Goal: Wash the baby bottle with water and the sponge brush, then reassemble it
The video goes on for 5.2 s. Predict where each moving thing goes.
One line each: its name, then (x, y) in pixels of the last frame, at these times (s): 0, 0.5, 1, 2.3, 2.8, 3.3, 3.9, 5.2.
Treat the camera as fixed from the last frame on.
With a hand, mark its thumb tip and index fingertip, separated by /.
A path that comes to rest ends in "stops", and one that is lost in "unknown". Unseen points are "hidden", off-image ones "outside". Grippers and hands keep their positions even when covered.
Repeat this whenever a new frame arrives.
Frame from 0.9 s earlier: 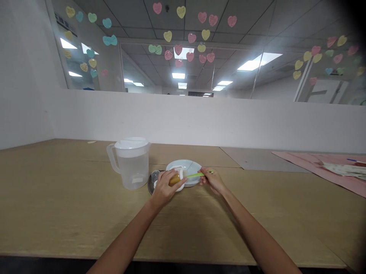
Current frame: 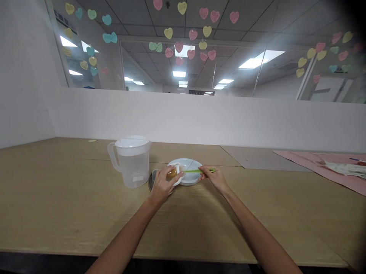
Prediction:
clear baby bottle with white handles: (172, 175) (171, 174) (173, 175) (173, 175) (171, 173) (168, 174) (168, 174) (189, 195)
yellow sponge brush with green handle: (190, 171) (190, 170) (192, 170) (202, 167) (208, 164) (221, 164) (208, 174) hidden
left hand: (176, 180)/(183, 173) (175, 179)/(182, 173) (175, 179)/(184, 175) (174, 179)/(183, 175) (172, 177)/(181, 172) (172, 178)/(181, 176) (168, 175)/(155, 162) (163, 178)/(165, 179)
right hand: (201, 167)/(198, 169) (200, 170)/(199, 168) (202, 169)/(201, 169) (214, 161)/(213, 163) (220, 160)/(222, 161) (228, 162)/(231, 168) (212, 178)/(212, 177) (188, 162)/(186, 162)

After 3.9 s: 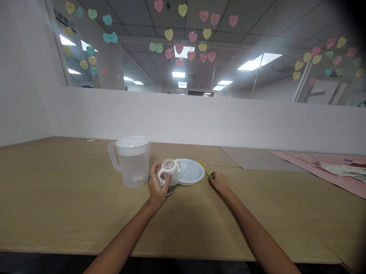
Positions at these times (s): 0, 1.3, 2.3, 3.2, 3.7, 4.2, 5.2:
clear baby bottle with white handles: (168, 174) (189, 195) stops
yellow sponge brush with green handle: (207, 174) hidden (199, 166) stops
thin wire straw brush: (189, 167) (185, 164) (193, 144) (199, 137) (205, 134) (190, 140) (170, 163)
clear bottle straw insert with white tip: hidden (164, 183) (164, 183) (163, 187) (156, 169) (173, 176) (172, 176)
left hand: (168, 175)/(156, 162) (162, 177)/(164, 179) (162, 176)/(163, 178) (165, 180)/(165, 185) (161, 168)/(162, 165) (176, 177)/(179, 174) (174, 174)/(178, 175)
right hand: (211, 178)/(211, 177) (187, 162)/(185, 162) (190, 150)/(188, 150) (193, 142)/(190, 143) (196, 140)/(193, 140) (185, 150)/(181, 135) (173, 165)/(161, 161)

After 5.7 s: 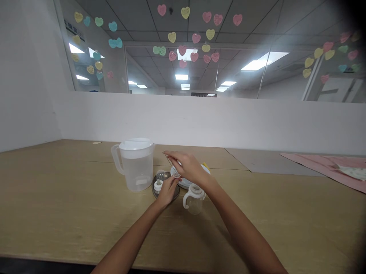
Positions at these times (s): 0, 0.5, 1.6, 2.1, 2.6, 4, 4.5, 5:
thin wire straw brush: (172, 164) (171, 167) hidden (176, 163) (181, 158) (188, 175) stops
clear bottle straw insert with white tip: (176, 177) (177, 179) (173, 170) (175, 173) (172, 175) (183, 161) (186, 160) (189, 160)
left hand: (178, 177)/(182, 181) (179, 178)/(182, 181) (174, 171)/(177, 175) (175, 172)/(180, 175) (172, 173)/(177, 173) (175, 178)/(176, 174) (191, 201)/(191, 190) (181, 194)/(186, 191)
right hand: (172, 159)/(162, 153) (168, 162)/(162, 162) (174, 162)/(170, 166) (182, 164)/(173, 163) (200, 148)/(196, 147) (183, 163)/(181, 161) (198, 182)/(195, 182) (186, 156)/(186, 159)

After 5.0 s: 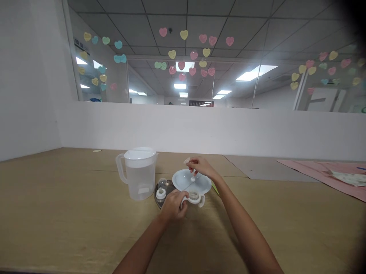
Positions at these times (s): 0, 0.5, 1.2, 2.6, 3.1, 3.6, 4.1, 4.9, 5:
clear bottle straw insert with white tip: (190, 168) (186, 176) (190, 189) (192, 205) stops
bottle nipple with white collar: (161, 193) hidden hidden (172, 184) (173, 186) (171, 182) (171, 187) stops
left hand: (183, 203)/(188, 200) (173, 193)/(175, 187) (161, 193)/(165, 188) (172, 181)/(172, 182) (172, 185)/(172, 187) (169, 182)/(171, 179) (171, 184)/(173, 183) (171, 183)/(173, 182) (171, 183)/(173, 180)
right hand: (187, 165)/(187, 168) (186, 174)/(185, 178) (192, 190)/(192, 188) (170, 180)/(173, 181) (175, 185)/(174, 183) (172, 178)/(174, 179) (174, 183)/(177, 185) (174, 183)/(176, 182) (174, 182)/(175, 180)

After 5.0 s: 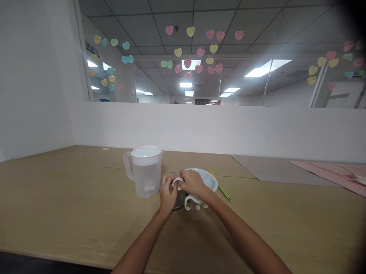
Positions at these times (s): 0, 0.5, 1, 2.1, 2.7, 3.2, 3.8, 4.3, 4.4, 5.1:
bottle nipple with white collar: (177, 183) (177, 179) (176, 182) (193, 183) (199, 190) stops
left hand: (177, 181)/(179, 178) (176, 179)/(178, 177) (176, 180)/(176, 176) (196, 205)/(189, 180) (199, 205)/(195, 186) (198, 205)/(194, 187) (197, 205)/(193, 187) (196, 203)/(192, 185) (182, 188)/(182, 178) (176, 183)/(171, 175)
right hand: (180, 180)/(181, 179) (180, 177)/(181, 178) (179, 179)/(179, 177) (195, 176)/(190, 175) (206, 181)/(196, 187) (195, 184)/(200, 186) (198, 193)/(195, 185) (196, 196)/(199, 188) (196, 197)/(198, 188) (196, 198)/(199, 182)

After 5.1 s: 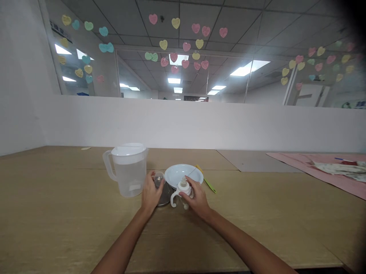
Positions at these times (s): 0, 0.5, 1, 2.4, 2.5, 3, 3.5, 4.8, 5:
clear dome bottle cap: (158, 180) (184, 182) (184, 182) (184, 183) (184, 183) (190, 184) (204, 173) hidden hidden
left hand: (162, 180)/(156, 172) (181, 194)/(184, 181) (182, 194)/(181, 177) (176, 192)/(166, 173) (176, 191)/(165, 172) (187, 202)/(183, 182) stops
right hand: (181, 193)/(185, 178) (183, 192)/(189, 173) (183, 192)/(186, 179) (194, 186)/(195, 175) (199, 182)/(200, 172) (189, 186)/(190, 176) (201, 179)/(207, 167) (194, 179)/(190, 185) (185, 191)/(184, 184)

